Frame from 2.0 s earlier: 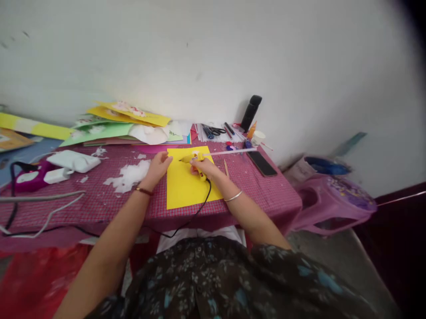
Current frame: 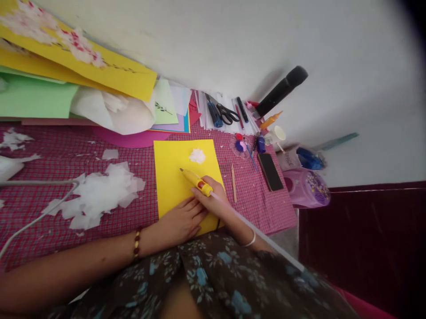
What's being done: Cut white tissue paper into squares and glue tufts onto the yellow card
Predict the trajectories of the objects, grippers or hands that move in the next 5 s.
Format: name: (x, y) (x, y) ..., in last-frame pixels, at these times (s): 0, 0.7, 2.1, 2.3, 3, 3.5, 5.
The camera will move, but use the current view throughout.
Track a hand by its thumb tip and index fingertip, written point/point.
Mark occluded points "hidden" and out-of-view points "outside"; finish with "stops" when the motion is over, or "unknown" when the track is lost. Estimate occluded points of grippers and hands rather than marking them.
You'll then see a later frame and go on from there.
yellow hot glue gun: (199, 183) (197, 181) (200, 176) (200, 174) (200, 175) (197, 176) (208, 182)
left hand: (201, 226)/(210, 210) (199, 223)/(206, 214) (200, 223)/(202, 220) stops
right hand: (193, 190)/(199, 190) (189, 187)/(198, 186) (191, 183)/(203, 186) (191, 182)/(202, 184) (193, 183)/(202, 186) (190, 183)/(201, 186) (195, 190)/(194, 187)

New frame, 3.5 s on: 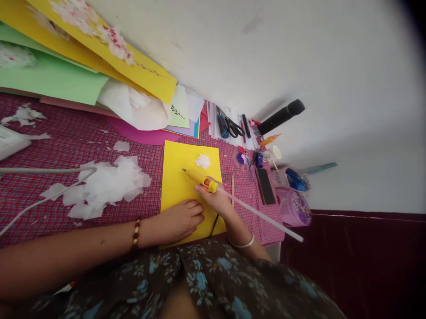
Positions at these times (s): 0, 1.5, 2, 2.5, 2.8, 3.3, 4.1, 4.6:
yellow hot glue gun: (202, 180) (212, 187) (209, 184) (206, 180) stops
right hand: (195, 185)/(204, 190) (200, 193)/(197, 190) unknown

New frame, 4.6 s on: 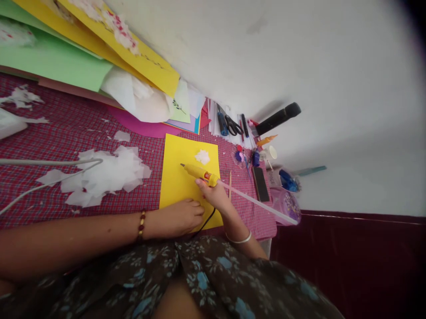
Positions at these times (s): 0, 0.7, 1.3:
yellow hot glue gun: (202, 174) (202, 173) (204, 164)
right hand: (195, 179)/(200, 182) (194, 179)/(199, 182) (196, 170)/(199, 172)

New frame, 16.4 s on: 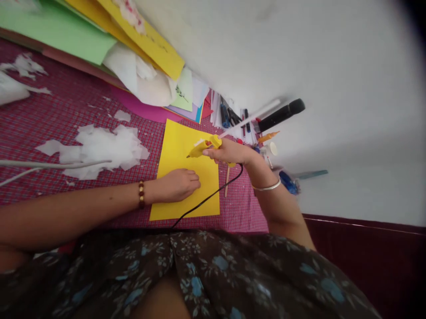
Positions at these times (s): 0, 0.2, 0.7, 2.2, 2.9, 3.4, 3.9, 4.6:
yellow hot glue gun: (206, 146) (219, 155) (199, 158) hidden outside stops
left hand: (196, 188)/(193, 191) (201, 196)/(196, 198) (200, 186)/(189, 191) unknown
right hand: (204, 148)/(211, 150) (218, 151)/(209, 166) (207, 162)/(190, 166) unknown

